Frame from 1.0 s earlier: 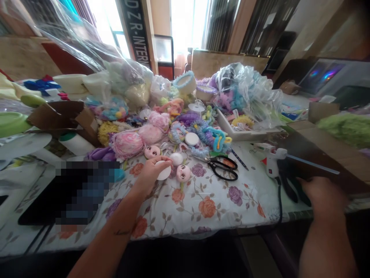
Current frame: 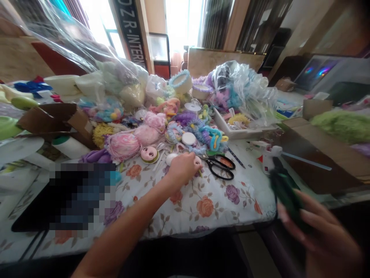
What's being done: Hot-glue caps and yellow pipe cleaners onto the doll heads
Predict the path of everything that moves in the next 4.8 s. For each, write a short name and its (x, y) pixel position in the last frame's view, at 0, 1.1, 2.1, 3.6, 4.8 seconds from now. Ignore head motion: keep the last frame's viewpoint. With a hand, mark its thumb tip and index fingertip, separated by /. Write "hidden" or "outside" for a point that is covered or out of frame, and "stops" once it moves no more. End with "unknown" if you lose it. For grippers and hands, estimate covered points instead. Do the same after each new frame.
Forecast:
green utility knife: hidden (211, 165) (206, 171) (196, 179) (190, 184)
white foam dome cap: hidden (163, 154) (169, 167) (167, 170) (168, 170)
left hand: (198, 163)/(194, 162) (168, 144)/(169, 146) (167, 169)/(172, 163) (169, 176)/(167, 166) (169, 177)/(167, 165)

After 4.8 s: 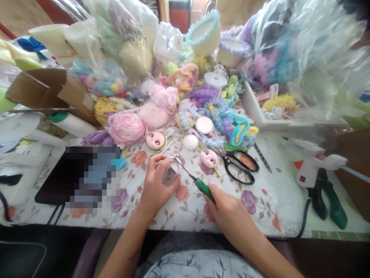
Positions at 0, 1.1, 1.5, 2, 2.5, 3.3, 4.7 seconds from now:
green utility knife: (199, 184) (198, 183) (192, 176) (200, 184) (192, 175) (197, 183) (194, 181)
right hand: (205, 197)/(208, 204) (205, 196)/(206, 201) (202, 190)/(200, 193) (213, 203)/(209, 206) (200, 188)/(199, 190) (206, 197)/(205, 201) (206, 196)/(200, 199)

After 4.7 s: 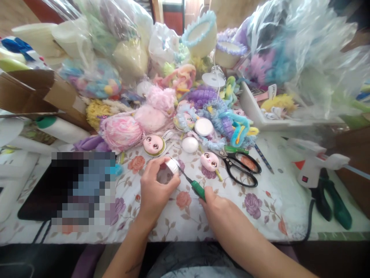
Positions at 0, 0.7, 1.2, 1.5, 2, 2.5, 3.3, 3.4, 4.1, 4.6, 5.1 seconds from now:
green utility knife: (195, 186) (188, 178) (190, 181) (188, 180) (191, 183) (195, 187) (192, 184) (192, 184) (203, 176) (214, 181) (218, 186)
white foam dome cap: (173, 166) (173, 164) (173, 165) (173, 165) (175, 166) (174, 166) (173, 165) (173, 165) (161, 162) (186, 166) (183, 165)
left hand: (174, 173)/(170, 160) (174, 172)/(169, 158) (175, 172)/(170, 159) (175, 174)/(170, 160) (176, 174)/(171, 160) (176, 175)/(171, 161) (176, 174)/(169, 161) (176, 174)/(169, 161) (163, 170)/(152, 158) (179, 179)/(185, 170) (153, 167)/(157, 156)
right hand: (209, 202)/(202, 205) (198, 193)/(197, 196) (203, 199)/(197, 198) (197, 194)/(195, 196) (200, 198)/(197, 198) (207, 205)/(202, 207) unknown

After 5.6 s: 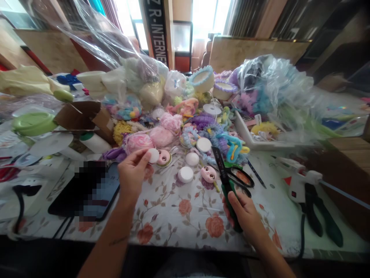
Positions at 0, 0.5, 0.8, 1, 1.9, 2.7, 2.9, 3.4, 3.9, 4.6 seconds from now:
green utility knife: (227, 188) (225, 186) (224, 186) (223, 186) (216, 189) (221, 187) (215, 193) (205, 199) (202, 199) (201, 199)
white foam dome cap: (192, 159) (192, 159) (192, 159) (192, 159) (171, 181) (179, 182) stops
thin white foam slice: (153, 155) (121, 116) (145, 123) hidden hidden hidden hidden hidden hidden hidden
left hand: (151, 152)/(148, 148) (122, 117)/(115, 114) (139, 119)/(134, 111) (158, 130)/(158, 125) (175, 186)/(173, 172) (182, 187)/(177, 175) (180, 186)/(176, 175) (179, 186)/(177, 176) (180, 185)/(179, 175) (180, 186)/(179, 174)
right hand: (227, 190)/(228, 205) (224, 185)/(223, 200) (223, 185)/(223, 199) (224, 184)/(222, 199) (216, 191)/(218, 204) (220, 187)/(218, 200) (215, 196)/(217, 209) (207, 208)/(204, 207) (204, 208)/(201, 206) (205, 209)/(201, 204)

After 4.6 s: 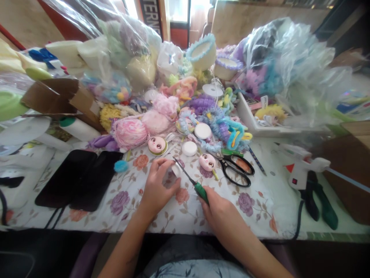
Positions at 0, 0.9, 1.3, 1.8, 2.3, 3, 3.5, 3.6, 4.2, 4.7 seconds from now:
green utility knife: (199, 188) (199, 190) (199, 189) (196, 187) (192, 181) (194, 185) (188, 176) (188, 175) (192, 182) (187, 175)
right hand: (203, 198)/(199, 193) (205, 199)/(201, 201) (203, 199)/(201, 200) (204, 198)/(199, 200) (197, 191)/(195, 192) (201, 197)/(198, 198) (193, 187)/(193, 189) (192, 185)/(192, 187) (200, 195)/(196, 196) (191, 186)/(191, 188)

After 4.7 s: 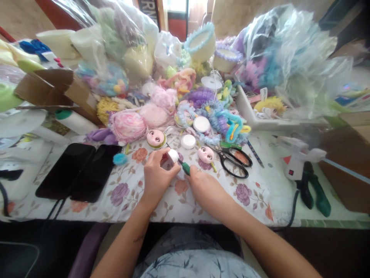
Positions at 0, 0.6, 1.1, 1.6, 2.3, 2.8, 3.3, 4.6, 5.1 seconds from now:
green utility knife: (186, 168) (189, 174) (187, 171) (188, 172) (192, 175) (229, 175) hidden hidden (333, 175)
white foam dome cap: (173, 156) (172, 155) (174, 157) (174, 156) (162, 154) (164, 158) (165, 158) stops
left hand: (175, 163)/(170, 149) (174, 162)/(170, 150) (175, 163)/(171, 150) (175, 164)/(172, 150) (167, 159)/(159, 149) (171, 164)/(161, 148) (172, 164)/(163, 149) stops
right hand: (190, 177)/(190, 180) (193, 185)/(194, 187) (193, 181)/(192, 183) (191, 181)/(192, 183) (197, 185)/(196, 185) (226, 165)/(221, 174) unknown

